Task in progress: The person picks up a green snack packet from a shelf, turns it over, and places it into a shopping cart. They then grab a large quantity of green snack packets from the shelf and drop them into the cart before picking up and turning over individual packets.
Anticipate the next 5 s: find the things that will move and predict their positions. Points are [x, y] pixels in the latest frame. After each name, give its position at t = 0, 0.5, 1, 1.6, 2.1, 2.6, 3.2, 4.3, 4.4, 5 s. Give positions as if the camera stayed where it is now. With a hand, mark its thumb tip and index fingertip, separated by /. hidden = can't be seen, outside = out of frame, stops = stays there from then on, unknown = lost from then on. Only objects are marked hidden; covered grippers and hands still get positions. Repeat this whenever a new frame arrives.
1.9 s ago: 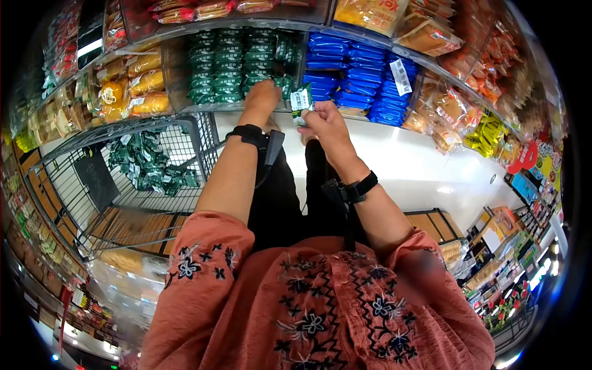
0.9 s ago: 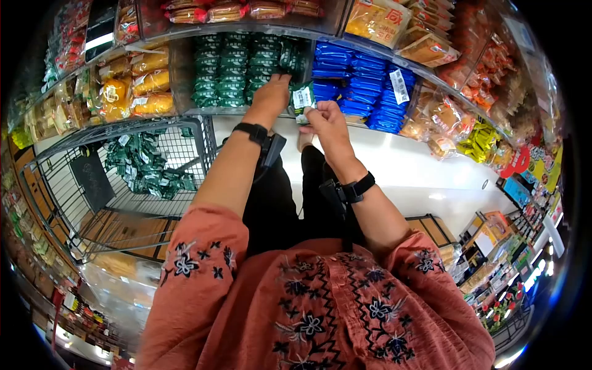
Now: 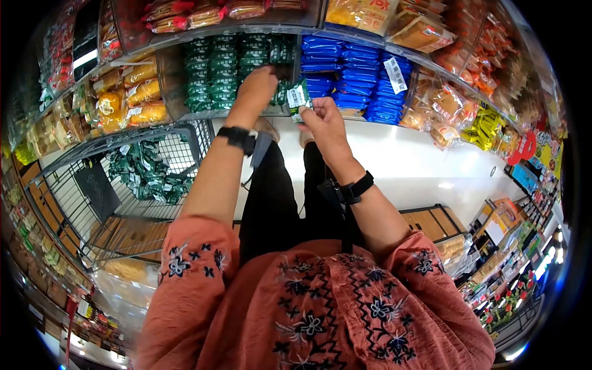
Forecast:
green snack packet with white label: [298, 99] [282, 88] [279, 79] [277, 75] [276, 75] [275, 74] [273, 71] hidden hidden hidden
left hand: [274, 77]/[273, 75] [281, 77]/[284, 88] [276, 64]/[277, 75] [270, 63]/[275, 70] [274, 70]/[277, 72] [276, 68]/[276, 74] [276, 72]/[273, 80] [277, 71]/[272, 62] [280, 68]/[280, 56] [224, 134]/[207, 120]
right hand: [302, 107]/[307, 105] [288, 105]/[296, 92] [303, 126]/[307, 113] [303, 129]/[304, 119] [301, 131]/[302, 122] [302, 134]/[302, 125] [307, 136]/[306, 128] [322, 132]/[320, 125] [323, 132]/[321, 126] [363, 114]/[356, 108]

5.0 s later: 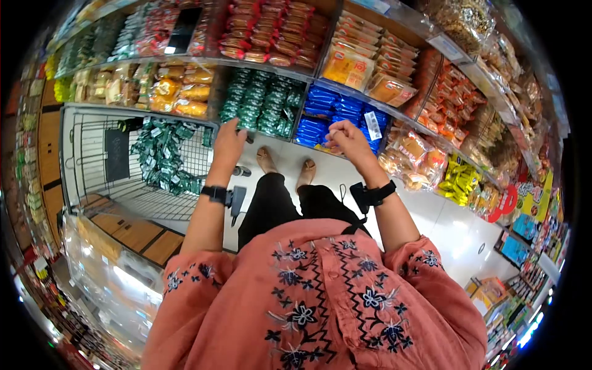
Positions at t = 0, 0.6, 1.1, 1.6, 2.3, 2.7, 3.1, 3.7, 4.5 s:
green snack packet with white label: hidden hidden hidden hidden hidden hidden hidden [155, 177] [162, 161]
left hand: [244, 131]/[235, 120] [231, 220]/[224, 216] [202, 197]/[202, 195] [156, 177]/[157, 176] [189, 178]/[191, 179] [190, 182]/[191, 184] [165, 173]/[167, 175] [145, 184]/[151, 183] [158, 176]/[157, 173]
right hand: [332, 132]/[330, 130] [323, 118]/[322, 117] [303, 122]/[302, 121] [221, 152]/[226, 148] [221, 167]/[228, 164] [217, 164]/[224, 162] [199, 162]/[205, 159] [155, 174]/[160, 167] [167, 147]/[171, 158]

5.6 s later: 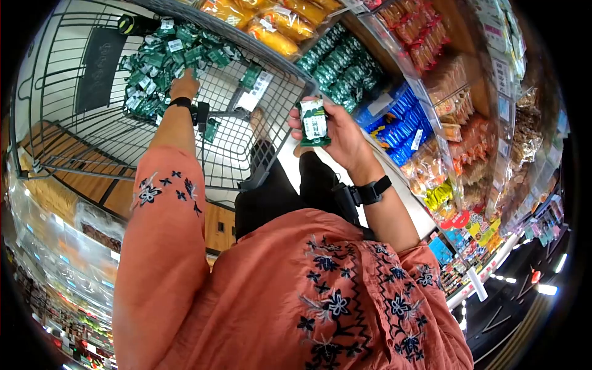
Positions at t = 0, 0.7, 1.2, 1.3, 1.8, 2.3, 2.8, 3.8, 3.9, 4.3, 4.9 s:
green snack packet with white label: [314, 122] [310, 123] [316, 126] [314, 132] [337, 150] [344, 152] [340, 155] [333, 162] [329, 161] [317, 153] [285, 125]
green snack packet with white label: hidden [186, 80] [258, 148] [283, 163] [314, 141] [330, 138] [342, 167] [332, 146] [332, 147] [330, 144] [289, 107]
left hand: [196, 81]/[190, 70] [193, 93]/[190, 87] [242, 154]/[247, 134] [263, 164]/[269, 149] [315, 163]/[305, 133] [331, 169]/[316, 140] [334, 192]/[330, 164] [333, 169]/[327, 139] [318, 164]/[312, 136] [259, 166]/[252, 160] [230, 156]/[227, 150]
right hand: [327, 102]/[304, 102] [321, 100]/[297, 101] [332, 105]/[306, 100] [330, 111]/[303, 105] [344, 133]/[326, 124] [348, 136]/[331, 124] [341, 184]/[327, 155] [338, 147]/[327, 140] [341, 145]/[329, 141] [343, 132]/[324, 129] [284, 115]/[279, 104]

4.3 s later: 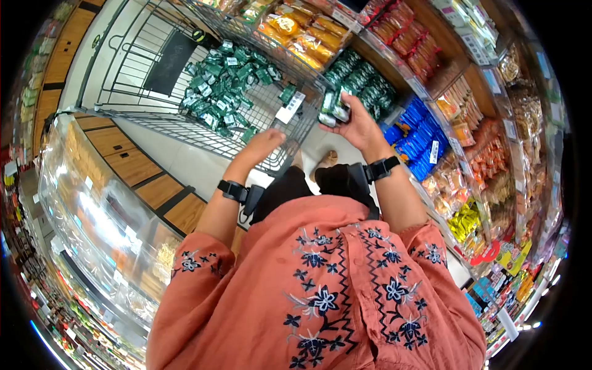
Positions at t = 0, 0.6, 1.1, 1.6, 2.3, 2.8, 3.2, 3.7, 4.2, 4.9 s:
green snack packet with white label: [327, 115] [306, 102] hidden hidden hidden hidden hidden hidden hidden hidden
green snack packet with white label: [337, 106] [309, 89] [293, 88] [288, 97] [292, 93] stops
pile of green snack packets: [224, 88] [224, 88] [224, 88] [224, 88] [224, 88] [231, 87] [232, 85] [235, 88] [246, 92] [253, 102]
left hand: [284, 136]/[280, 138] [262, 121]/[260, 125] [234, 98]/[229, 105] [191, 65]/[183, 77] [199, 60]/[197, 70] [207, 55]/[204, 61] [219, 63]/[214, 70] [238, 74]/[235, 80] [267, 86]/[263, 95] [221, 56]/[217, 60]
right hand: [345, 94]/[332, 96] [304, 90]/[303, 90] [288, 95]/[297, 88] [284, 104]/[292, 88] [287, 100]/[295, 83] stops

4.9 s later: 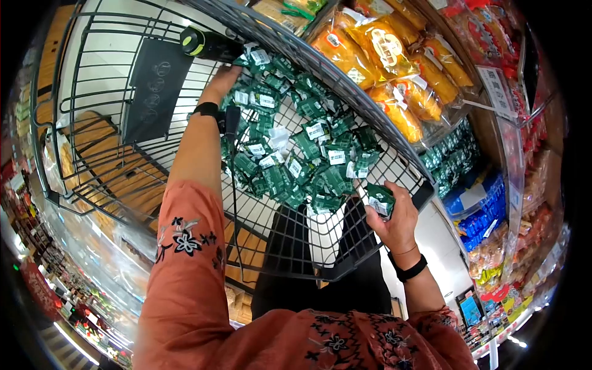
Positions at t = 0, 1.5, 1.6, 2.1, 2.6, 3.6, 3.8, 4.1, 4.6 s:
pile of green snack packets: [296, 141] [305, 143] [306, 143] [309, 145] [315, 152] [298, 152] stops
left hand: [240, 64]/[235, 65] [280, 60]/[263, 62] [281, 60]/[266, 61] [303, 72]/[291, 72] [368, 147]/[338, 123] [204, 122]/[190, 117] [208, 125]/[196, 119] [213, 121]/[198, 121] [222, 131]/[207, 125]

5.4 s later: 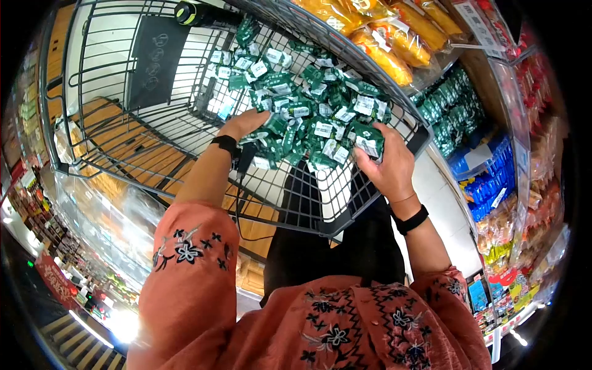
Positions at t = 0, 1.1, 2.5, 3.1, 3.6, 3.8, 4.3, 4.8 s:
pile of green snack packets: [305, 109] [311, 109] [307, 109] [320, 115] [324, 110] [320, 111] [314, 116] [293, 113]
left hand: [270, 114]/[258, 118] [240, 46]/[219, 47] [277, 74]/[263, 62] [274, 23]/[239, 25] [268, 32]/[238, 22] [265, 39]/[244, 28] [293, 77]/[285, 61] [323, 154]/[316, 119]

